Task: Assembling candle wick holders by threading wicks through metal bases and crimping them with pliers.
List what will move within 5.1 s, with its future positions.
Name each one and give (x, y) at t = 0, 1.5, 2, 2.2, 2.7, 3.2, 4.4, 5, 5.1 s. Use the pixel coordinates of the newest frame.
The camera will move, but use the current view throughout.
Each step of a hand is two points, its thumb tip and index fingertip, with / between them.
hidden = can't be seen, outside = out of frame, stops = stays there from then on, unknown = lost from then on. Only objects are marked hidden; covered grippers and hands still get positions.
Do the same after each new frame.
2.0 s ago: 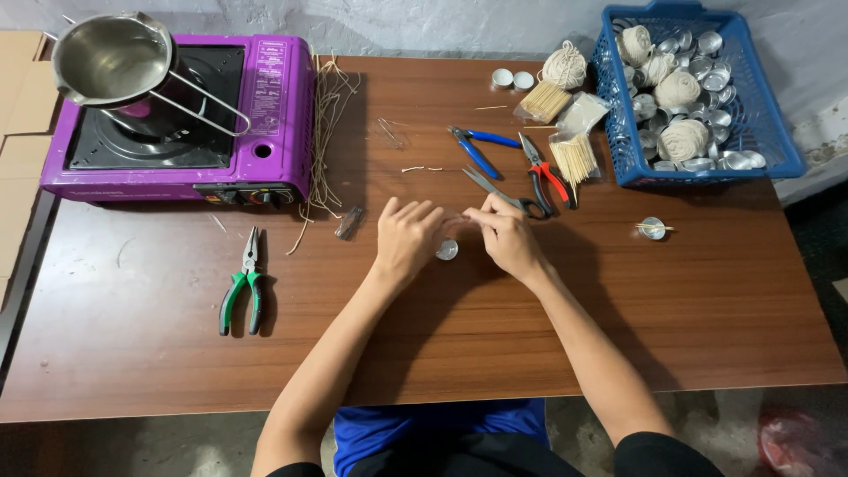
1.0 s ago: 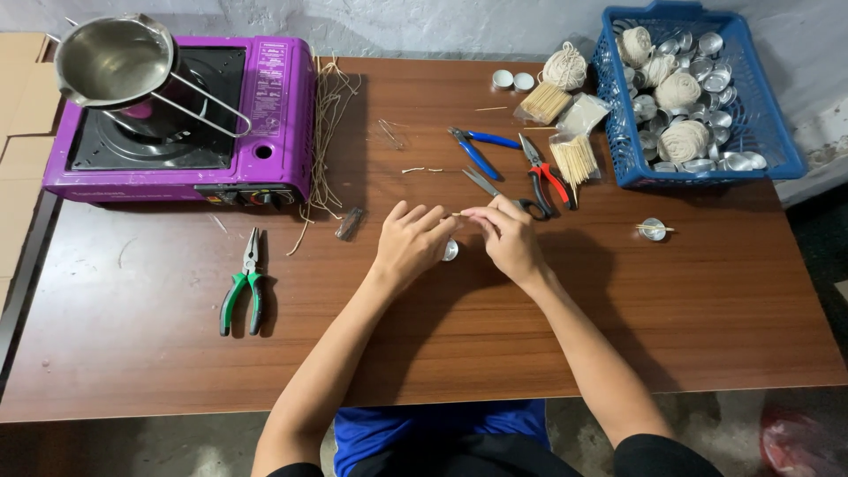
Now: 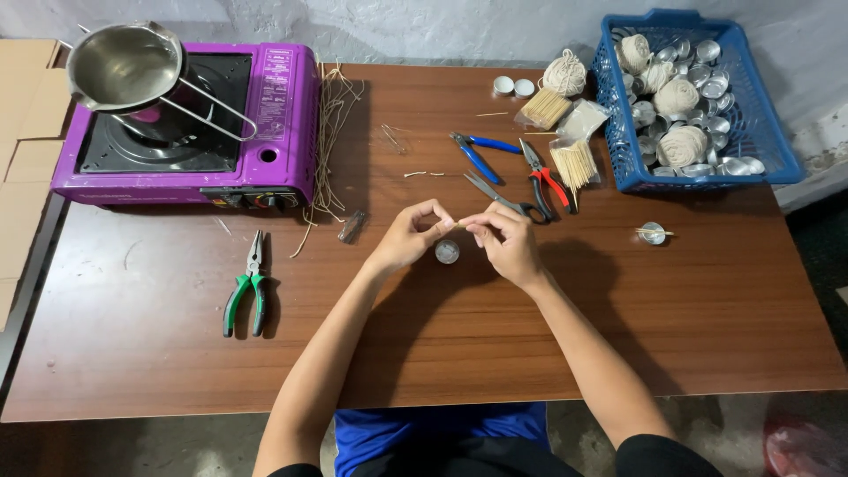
wooden toothpick wick holder: (458, 223) (455, 235) (465, 217) (466, 213) (476, 206) (470, 209) (463, 215) stops
left hand: (454, 224)/(453, 224) (452, 232)/(454, 231) (458, 218)/(458, 213) (461, 220)/(463, 215) (470, 224)/(475, 208) (465, 215)/(468, 209) (460, 219)/(460, 216) stops
right hand: (466, 223)/(461, 226) (462, 233)/(458, 236) (473, 217)/(467, 216) (477, 213)/(471, 210) (485, 209)/(480, 204) (481, 213)/(474, 209) (469, 217)/(463, 215) stops

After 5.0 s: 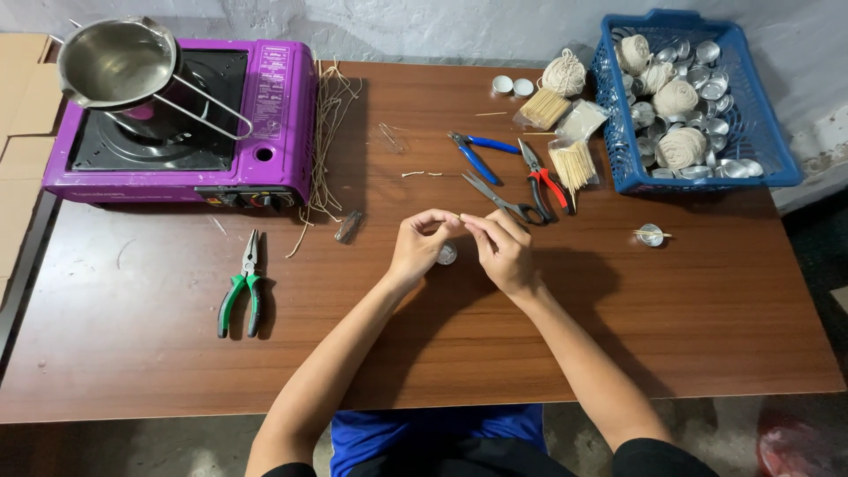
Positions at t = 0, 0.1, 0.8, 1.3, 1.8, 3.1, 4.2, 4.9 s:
wooden toothpick wick holder: (460, 217) (459, 217) (465, 223) (458, 223) (439, 208) (445, 212) stops
blue-handled flush cutters: (476, 150) (476, 150) (476, 150) (476, 150) (468, 144) (461, 222) (497, 229) (494, 234)
left hand: (457, 220)/(459, 216) (458, 219)/(459, 216) (467, 222)/(465, 215) (457, 216)/(456, 214) (432, 197)/(427, 189) (441, 205)/(443, 202) stops
right hand: (466, 222)/(459, 220) (466, 222)/(460, 219) (472, 225)/(462, 220) (470, 207)/(461, 202) (468, 164)/(487, 137) (468, 225)/(460, 239) (472, 248)/(513, 241) (501, 213)/(470, 208)

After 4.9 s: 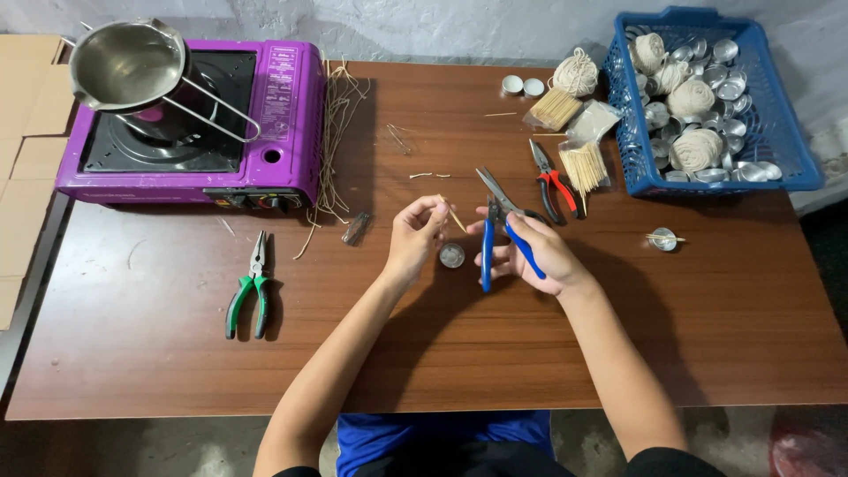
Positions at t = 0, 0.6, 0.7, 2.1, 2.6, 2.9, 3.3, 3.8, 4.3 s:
wooden toothpick wick holder: (453, 216) (452, 215) (452, 214) (464, 224) (469, 228) stops
blue-handled flush cutters: (502, 238) (507, 224) (505, 224) (496, 224) (490, 228) stops
left hand: (445, 204)/(449, 200) (442, 202)/(443, 203) (440, 202)/(443, 201) (454, 213)/(454, 208) (461, 220)/(466, 216) stops
right hand: (509, 217)/(478, 211) (506, 228)/(485, 220) (504, 226)/(483, 218) (497, 227)/(488, 219) (484, 237)/(486, 214) (482, 238)/(487, 215) (481, 237)/(489, 219) (482, 236)/(490, 219) (483, 236)/(491, 225)

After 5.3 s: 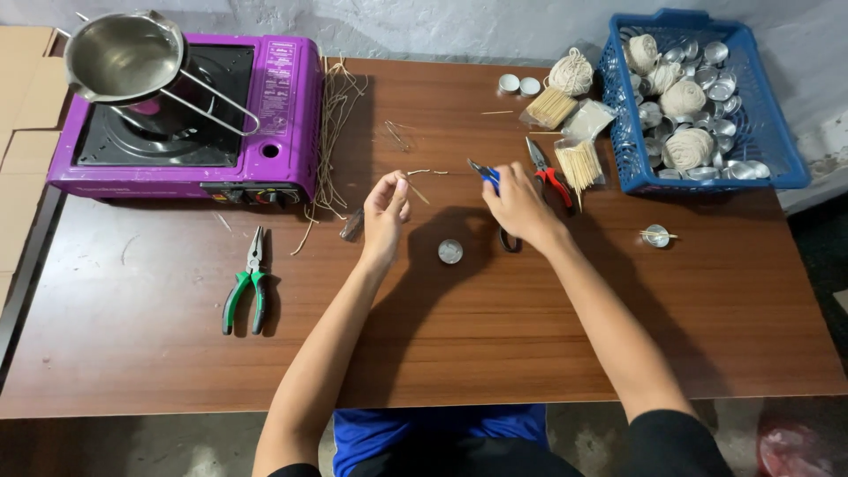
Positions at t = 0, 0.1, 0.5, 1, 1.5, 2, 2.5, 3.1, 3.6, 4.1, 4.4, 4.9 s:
wooden toothpick wick holder: (416, 192) (415, 191) (413, 192) (425, 187) (436, 190) (466, 208) (468, 207) (471, 208) (473, 212) stops
blue-handled flush cutters: (488, 175) (472, 160) (466, 141) (479, 146) stops
short white wick piece: (441, 172) (441, 172) (441, 172) (438, 171) (464, 189) (482, 210) (483, 209) (477, 210) (472, 212) hidden hidden hidden
left hand: (403, 180)/(409, 177) (401, 180)/(406, 179) (400, 178)/(399, 173) (409, 184)/(407, 182) (418, 189)/(415, 186) (447, 212)/(446, 208) (452, 208)/(452, 206) (454, 210)/(455, 210) (459, 214)/(460, 213) stops
right hand: (486, 185)/(496, 176) (469, 172)/(485, 156) (463, 155)/(470, 130) (441, 176)/(441, 170) (467, 192)/(461, 186) (486, 210)/(486, 201) (489, 210)/(487, 201) (480, 213)/(483, 210) (471, 217)/(472, 211) (469, 220)/(476, 202) (476, 216)/(476, 212) (480, 214)/(474, 212)

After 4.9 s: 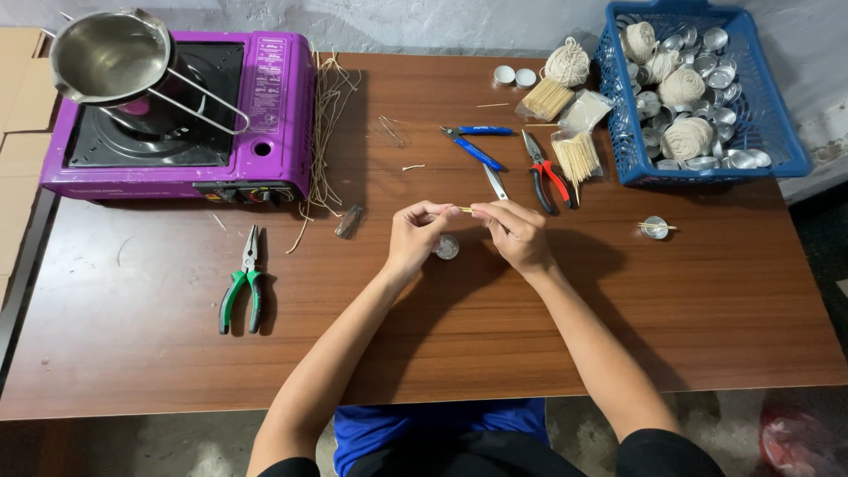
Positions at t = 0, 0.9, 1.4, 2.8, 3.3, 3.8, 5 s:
wooden toothpick wick holder: (468, 209) (468, 210) (461, 212) (460, 209) (461, 224) (457, 223) (451, 238)
left hand: (455, 213)/(452, 210) (457, 216)/(456, 214) (444, 211)/(445, 207) (455, 226)/(452, 218) (452, 226)/(458, 218) (447, 229)/(450, 224) (437, 246)/(436, 241)
right hand: (473, 208)/(468, 207) (474, 207)/(469, 207) (474, 215)/(467, 213) (471, 219)/(480, 188) (469, 223)/(467, 222) (466, 221)/(462, 219) (466, 237)/(462, 236)

